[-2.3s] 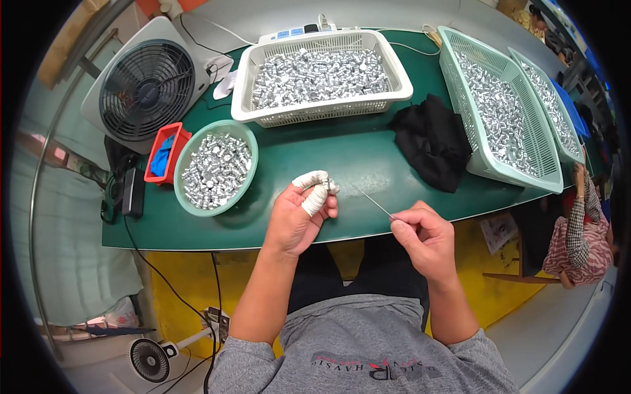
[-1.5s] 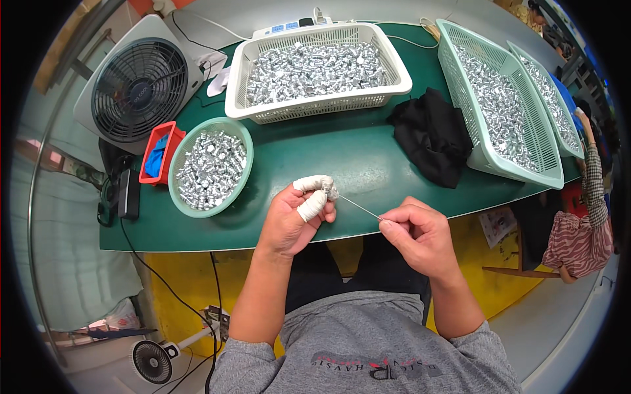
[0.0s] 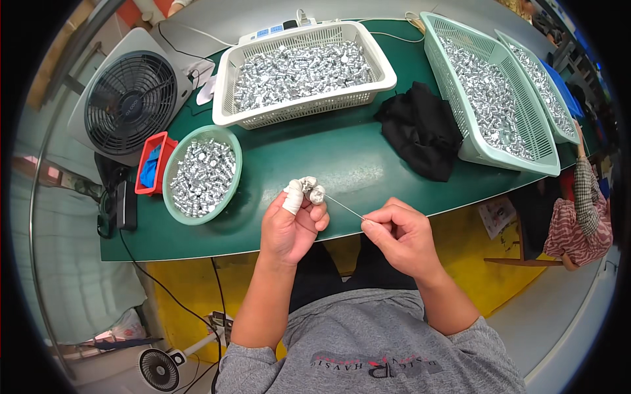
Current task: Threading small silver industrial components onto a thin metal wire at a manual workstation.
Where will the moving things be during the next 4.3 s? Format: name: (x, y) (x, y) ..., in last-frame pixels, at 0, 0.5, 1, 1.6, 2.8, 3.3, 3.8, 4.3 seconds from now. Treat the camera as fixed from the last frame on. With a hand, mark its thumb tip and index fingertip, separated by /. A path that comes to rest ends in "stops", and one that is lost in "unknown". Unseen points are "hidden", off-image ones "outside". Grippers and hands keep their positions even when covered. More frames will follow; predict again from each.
small silver metal component: (308, 187) (309, 188) (308, 188) (308, 188) (289, 188) (309, 192) (314, 195) (323, 197)
left hand: (293, 188)/(311, 184) (293, 188)/(314, 185) (290, 188)/(313, 186) (290, 186)/(316, 186) (278, 195)/(285, 178) (294, 197)/(305, 181) (298, 200)/(311, 184) (315, 206)/(319, 191)
right hand: (367, 227)/(366, 226) (365, 227)/(363, 226) (364, 228)/(362, 227) (364, 228)/(363, 228) (378, 233)/(379, 231) (365, 236)/(367, 232) (366, 235)/(368, 235) (375, 232)/(376, 232)

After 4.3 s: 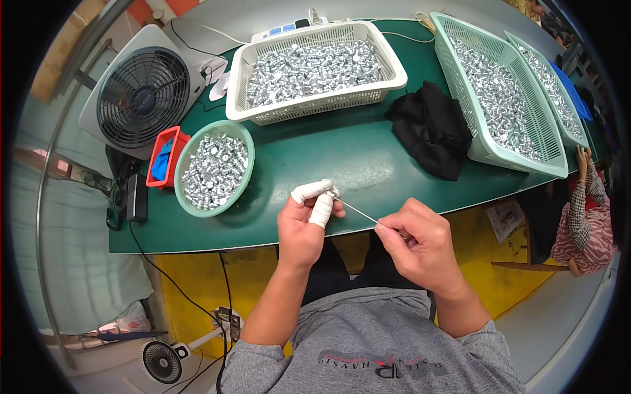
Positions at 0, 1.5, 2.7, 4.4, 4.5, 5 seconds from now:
thin metal wire tool: (361, 214) (354, 212) (397, 153) (388, 162) stops
small silver metal component: (333, 193) (323, 197) hidden (309, 183) (309, 185) (326, 168)
left hand: (326, 202)/(330, 186) (326, 202)/(324, 191) (308, 190)/(304, 176) (305, 194)/(303, 176) (306, 194)/(304, 178) (318, 170)/(318, 154)
right hand: (384, 228)/(385, 228) (376, 226)/(376, 226) (415, 180)/(414, 177) (406, 184)/(408, 183) unknown

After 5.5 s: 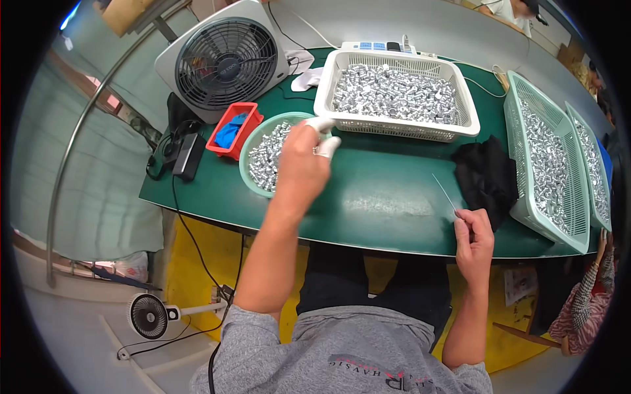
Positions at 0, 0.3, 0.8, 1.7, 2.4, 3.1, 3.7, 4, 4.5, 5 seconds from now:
thin metal wire tool: (446, 194) (445, 194) (444, 195) (439, 197) (412, 220) (411, 227) (411, 229) (411, 230) (411, 234) (408, 236)
small silver metal component: hidden hidden hidden (360, 179) (388, 192) (390, 198) (392, 203) (394, 206) (396, 219) (399, 219)
left hand: (338, 143)/(332, 122) (280, 158)/(280, 147) (282, 156)/(282, 147) (353, 183)/(356, 170) (375, 194)/(385, 187) (380, 202)/(390, 188) (377, 201)/(391, 193) (380, 202)/(393, 196) (385, 215)/(394, 214) (391, 215)/(394, 215)
right hand: (462, 222)/(460, 216) (460, 223)/(458, 218) (459, 224)/(458, 218) (452, 229)/(450, 223) (425, 249)/(423, 242) (424, 254)/(424, 247) (424, 255)/(424, 248) (425, 255)/(424, 250) (423, 254)/(422, 248) (418, 258)/(417, 251)

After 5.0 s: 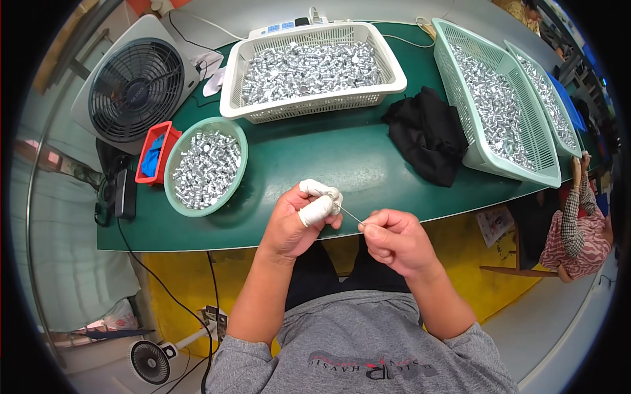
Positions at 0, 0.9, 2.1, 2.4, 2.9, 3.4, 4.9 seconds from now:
thin metal wire tool: (351, 216) (348, 207) (359, 227) (359, 216) (355, 213) (343, 214) (349, 222)
small silver metal component: (336, 201) (311, 179) hidden hidden (300, 191) (305, 189) (324, 206)
left hand: (326, 199)/(330, 198) (295, 176)/(318, 180) (335, 215)/(341, 214) (328, 201)/(334, 202) (289, 192)/(301, 182) (291, 192)/(304, 180) (319, 214)/(323, 202)
right hand: (369, 236)/(366, 230) (367, 230)/(366, 227) (378, 244)/(377, 241) (376, 232)/(377, 225) (383, 230)/(385, 220) (364, 235)/(368, 230) (376, 239)/(376, 242)

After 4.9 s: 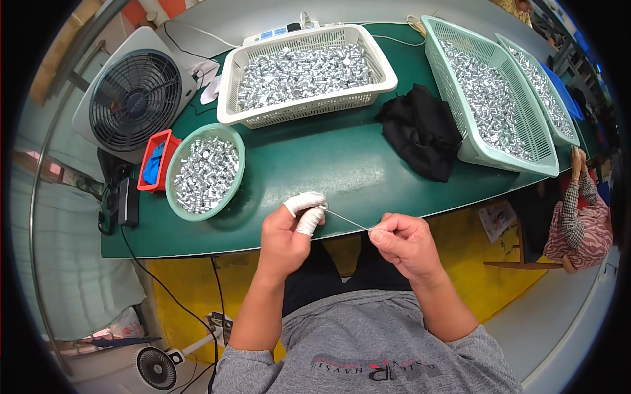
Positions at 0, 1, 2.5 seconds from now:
thin metal wire tool: (348, 221) (353, 223) (382, 173)
left hand: (319, 214)/(321, 202) (320, 217)/(322, 204) (301, 197)/(301, 188)
right hand: (375, 237)/(375, 240) (379, 235)/(380, 238) (402, 189)/(403, 190)

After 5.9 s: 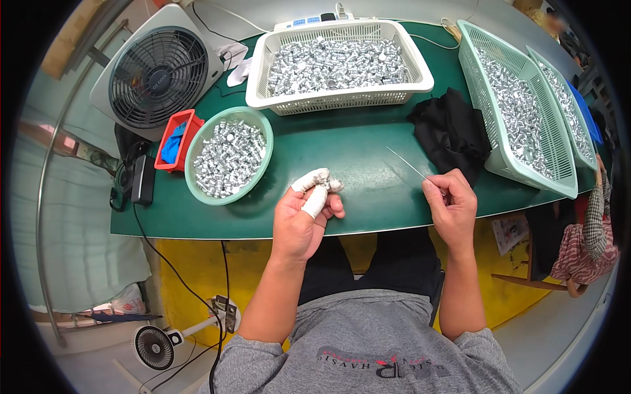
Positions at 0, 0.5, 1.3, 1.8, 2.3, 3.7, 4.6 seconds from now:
thin metal wire tool: hidden (409, 163) (411, 162) (407, 165) (409, 173) (369, 201) (373, 206)
small silver metal component: hidden hidden hidden hidden hidden (339, 180) (355, 190)
left hand: (320, 193)/(325, 173) (324, 193)/(327, 174) (251, 148)/(233, 126) (213, 172)/(199, 167) (259, 175)/(253, 164) (331, 189)/(335, 175) (349, 202)/(354, 190)

